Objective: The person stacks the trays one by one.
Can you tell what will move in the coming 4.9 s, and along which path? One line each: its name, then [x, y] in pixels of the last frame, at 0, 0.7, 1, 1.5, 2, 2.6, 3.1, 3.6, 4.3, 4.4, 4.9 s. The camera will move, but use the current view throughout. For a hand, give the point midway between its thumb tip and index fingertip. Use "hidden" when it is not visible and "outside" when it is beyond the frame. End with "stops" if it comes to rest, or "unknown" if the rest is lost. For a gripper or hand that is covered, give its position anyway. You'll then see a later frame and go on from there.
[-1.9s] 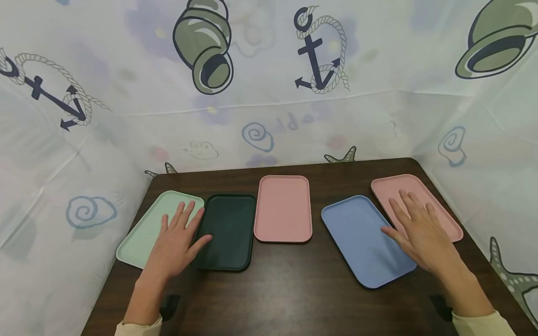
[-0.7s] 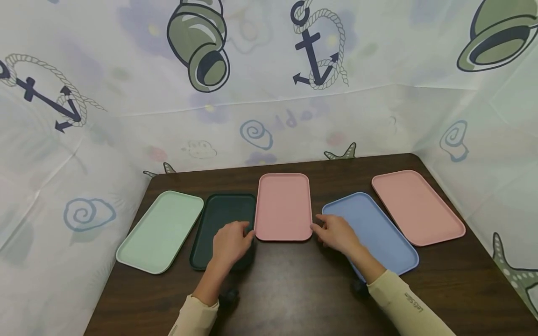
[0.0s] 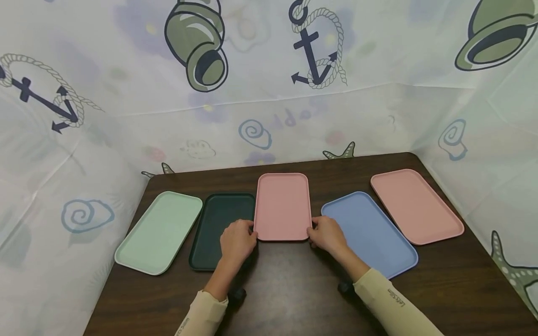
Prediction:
left hand: [249, 228] [251, 227] [255, 229] [257, 231] [258, 228] [257, 231] [280, 254] [330, 272] [345, 267] stops
right hand: [302, 223] [305, 224] [309, 222] [308, 220] [307, 218] [309, 220] [333, 236] [419, 246] [408, 248] [407, 249] [405, 259]

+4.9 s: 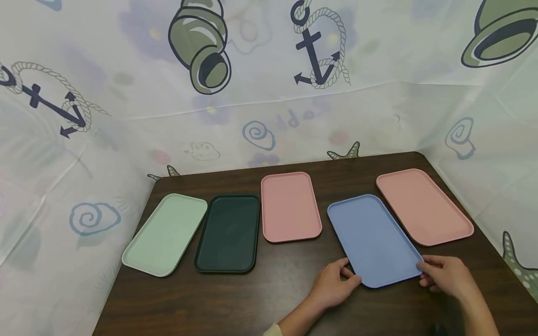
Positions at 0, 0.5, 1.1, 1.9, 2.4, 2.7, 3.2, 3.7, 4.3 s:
blue tray: [374, 240] [370, 236] [354, 224] [312, 216] [296, 211] [293, 210] [291, 207] stops
left hand: [348, 267] [338, 260] [317, 249] [276, 240] [263, 235] [258, 232] stops
right hand: [414, 261] [408, 262] [387, 254] [339, 241] [322, 232] [317, 230] [314, 227] stops

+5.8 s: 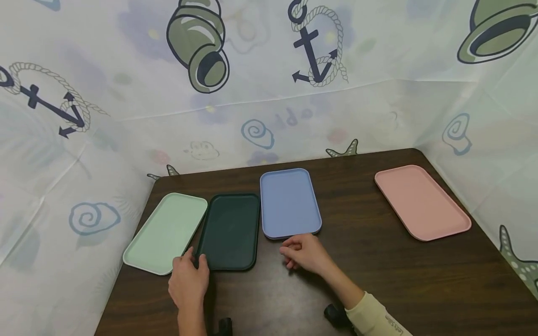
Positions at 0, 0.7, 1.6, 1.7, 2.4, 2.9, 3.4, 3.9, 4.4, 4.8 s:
dark green tray: [230, 231] [230, 232] [234, 245] [234, 245] [233, 244] [256, 227] [284, 219] [291, 216] [292, 211] [291, 207]
left hand: [191, 252] [191, 259] [196, 276] [196, 278] [201, 281] [223, 261] [249, 246] [257, 238] [262, 234] [263, 231]
right hand: [273, 250] [252, 255] [255, 259] [256, 260] [263, 257] [286, 244] [309, 238] [316, 234] [315, 228] [314, 222]

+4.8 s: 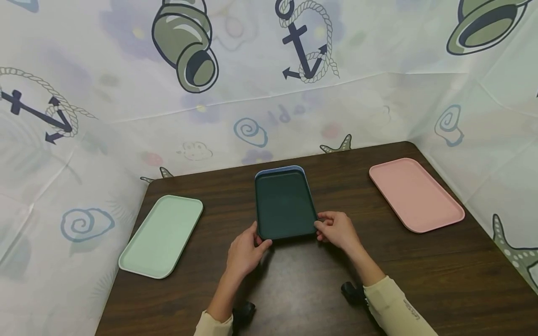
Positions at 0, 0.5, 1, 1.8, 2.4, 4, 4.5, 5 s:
left hand: [258, 230] [256, 226] [257, 226] [262, 241] [283, 247] [382, 217] [381, 216] [373, 213]
right hand: [310, 219] [308, 216] [308, 215] [311, 219] [362, 211] unknown

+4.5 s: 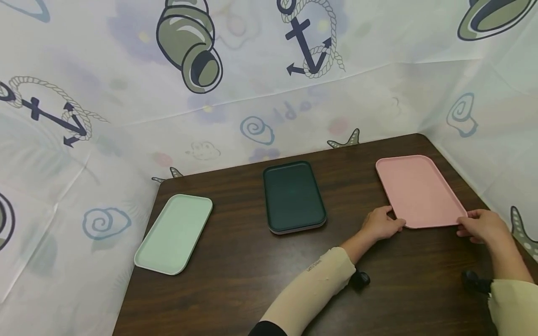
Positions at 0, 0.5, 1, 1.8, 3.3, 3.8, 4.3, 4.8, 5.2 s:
pink tray: [419, 191] [418, 194] [416, 192] [362, 187] [298, 212] [295, 205] [294, 198] stops
left hand: [391, 212] [383, 209] [375, 205] [324, 209] [268, 242] [265, 233] [265, 224] stops

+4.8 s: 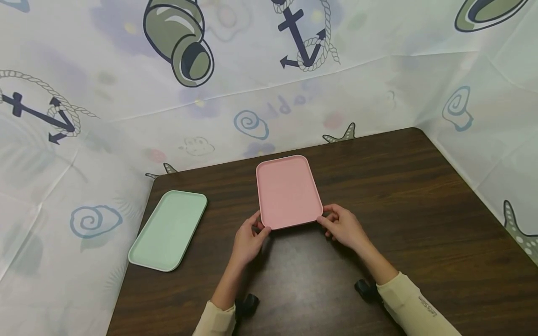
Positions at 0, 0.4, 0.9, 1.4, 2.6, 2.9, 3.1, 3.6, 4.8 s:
mint green tray: [168, 231] [168, 231] [168, 231] [168, 231] [168, 231] [166, 230] [167, 230] [167, 230] [191, 237]
left hand: [259, 218] [259, 218] [259, 221] [256, 234] [130, 254] [123, 254] [125, 253] [124, 256] [161, 269]
right hand: [312, 215] [312, 213] [312, 214] [307, 230] [241, 257] [228, 253] [219, 251] [215, 251] [217, 247]

